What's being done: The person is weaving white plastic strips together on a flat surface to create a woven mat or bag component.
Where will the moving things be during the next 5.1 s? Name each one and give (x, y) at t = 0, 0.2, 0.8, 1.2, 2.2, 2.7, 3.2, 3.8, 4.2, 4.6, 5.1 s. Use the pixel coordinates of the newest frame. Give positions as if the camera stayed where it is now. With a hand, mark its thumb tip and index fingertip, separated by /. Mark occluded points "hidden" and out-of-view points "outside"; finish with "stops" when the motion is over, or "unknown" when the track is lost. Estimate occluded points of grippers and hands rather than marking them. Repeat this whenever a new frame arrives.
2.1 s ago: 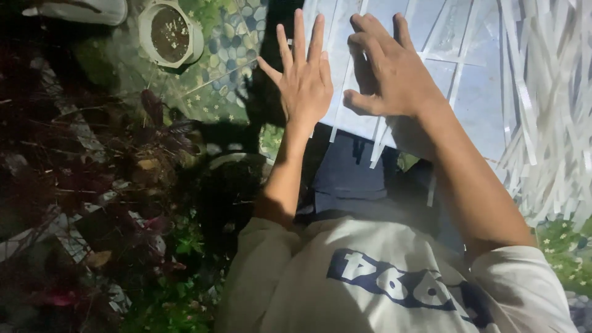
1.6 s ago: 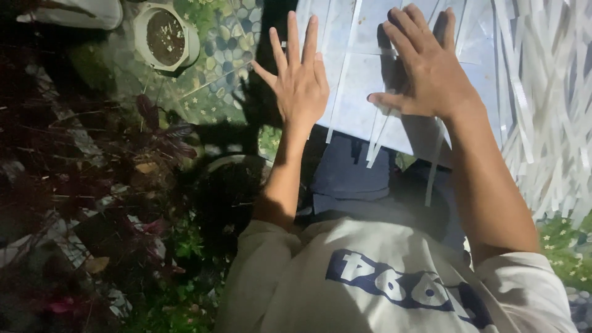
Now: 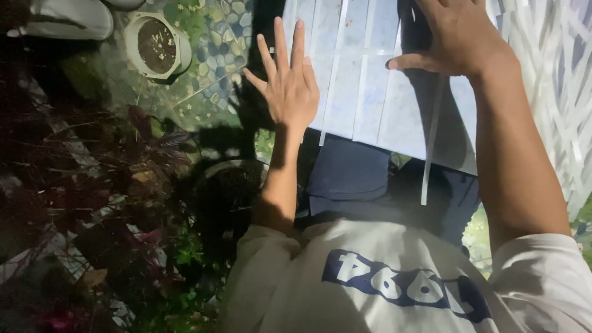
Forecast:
left hand: (305, 59)/(299, 24) (306, 58)/(299, 25) (306, 58)/(299, 24) (304, 60)/(301, 23) (307, 59)/(302, 24) (308, 76)/(293, 41) (377, 149)/(374, 133) (402, 203)/(404, 195) (409, 95)/(414, 39) (425, 75)/(429, 25) (422, 77)/(424, 25)

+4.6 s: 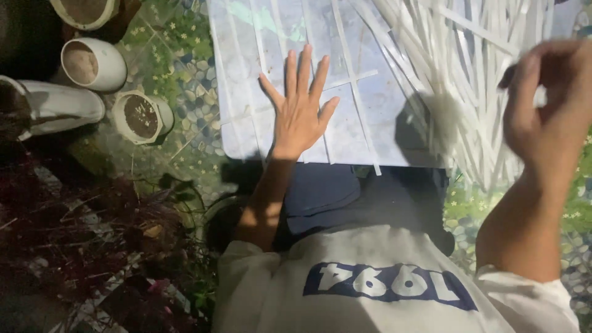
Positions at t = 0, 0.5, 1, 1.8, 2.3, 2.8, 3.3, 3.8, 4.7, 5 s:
white plastic strip: hidden (363, 117) (361, 95) hidden hidden hidden (467, 58) (462, 97) (457, 82) (460, 76)
left hand: (339, 96)/(326, 58) (337, 98)/(322, 58) (337, 98)/(323, 60) (341, 93)/(326, 54) (339, 95)/(327, 57) (340, 96)/(326, 57) (338, 96)/(325, 58) (338, 96)/(323, 58) (359, 85)/(344, 44) (360, 89)/(342, 47)
right hand: (527, 56)/(525, 59) (370, 127)/(362, 108) (359, 107)/(366, 90) (543, 41)/(538, 41) (531, 45)/(529, 40) (441, 64)/(446, 67) (468, 71)/(464, 73) (438, 93)/(433, 89) (425, 76)/(424, 64) (432, 71)/(421, 65)

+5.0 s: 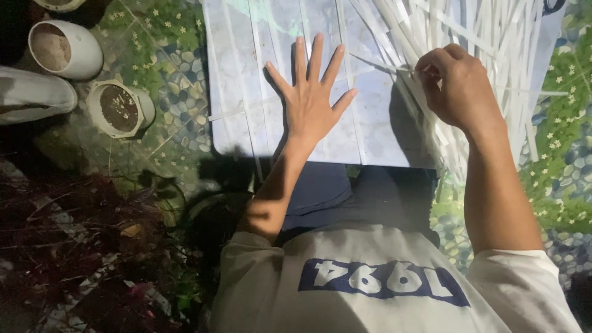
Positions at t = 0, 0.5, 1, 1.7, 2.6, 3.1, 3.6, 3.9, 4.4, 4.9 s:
white plastic strip: (458, 78) (453, 65) (456, 61) (429, 60) (415, 61) (413, 58) (410, 57) (405, 55) (386, 59) (383, 59)
left hand: (359, 87)/(343, 43) (358, 86)/(342, 43) (359, 86)/(342, 44) (357, 87)/(342, 46) (352, 87)/(334, 42) (352, 89)/(333, 43) (356, 87)/(334, 44) (354, 86)/(333, 44) (342, 91)/(293, 53) (325, 110)/(263, 74)
right hand: (430, 72)/(420, 66) (441, 64)/(422, 60) (422, 57)/(416, 63) (387, 54)/(383, 50) (364, 51)/(361, 50) (360, 55)/(356, 52) (362, 56)/(361, 53) (358, 51)/(355, 50) (316, 52)/(316, 52) (314, 59)/(314, 57)

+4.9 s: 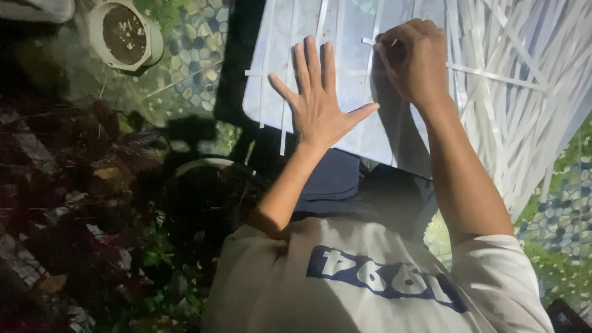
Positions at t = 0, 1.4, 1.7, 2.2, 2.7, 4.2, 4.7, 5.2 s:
white plastic strip: (453, 67) (431, 57) (428, 57) (419, 52) (416, 50) (396, 24) (392, 24) (389, 23)
left hand: (379, 102)/(326, 45) (374, 104)/(336, 45) (368, 106)/(335, 44) (367, 107)/(333, 45) (364, 108)/(333, 50) (330, 107)/(322, 100) (334, 106)/(322, 109) (349, 111)/(330, 76)
right hand: (379, 46)/(381, 44) (350, 33)/(348, 29) (348, 31)/(355, 28) (353, 28)/(353, 20) (348, 35)/(356, 21) (313, 8)/outside (318, 17)/outside unknown

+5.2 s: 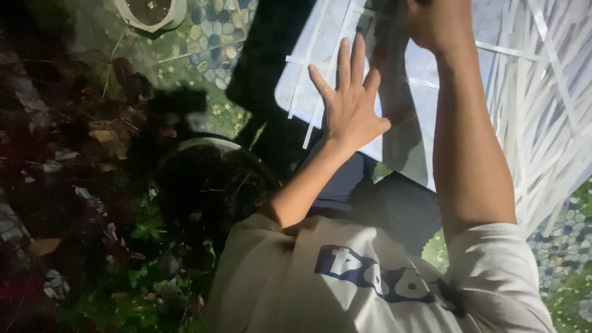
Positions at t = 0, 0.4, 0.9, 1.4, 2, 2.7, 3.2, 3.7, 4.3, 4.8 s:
white plastic strip: (444, 35) (441, 34) (429, 30) (427, 26) (429, 26) (430, 29) (438, 30) (440, 29) stops
left hand: (383, 117)/(372, 77) (367, 110)/(359, 112) (368, 113)/(355, 110) (366, 114)/(351, 108) (370, 111)/(357, 107) (374, 108)/(357, 110) (381, 107)/(368, 87) (385, 110)/(369, 93) (385, 120)/(350, 67) (345, 115)/(342, 84)

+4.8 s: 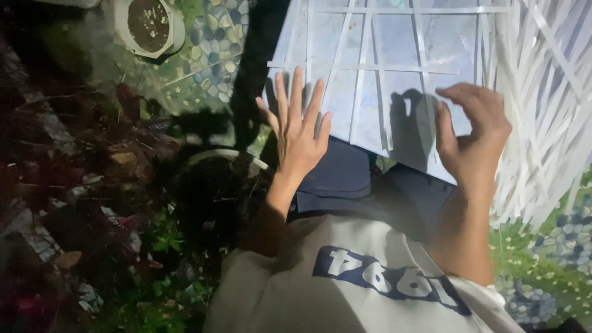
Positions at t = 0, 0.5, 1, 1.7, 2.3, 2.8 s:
left hand: (328, 110)/(318, 81) (332, 116)/(332, 87) (308, 101)/(289, 71) (305, 80)/(287, 48) (311, 89)/(304, 56) (298, 87)/(283, 56)
right hand: (442, 98)/(439, 93) (448, 138)/(446, 132) (444, 141)/(442, 135) (412, 144)/(407, 138) (404, 142)/(401, 136) (342, 150)/(337, 134)

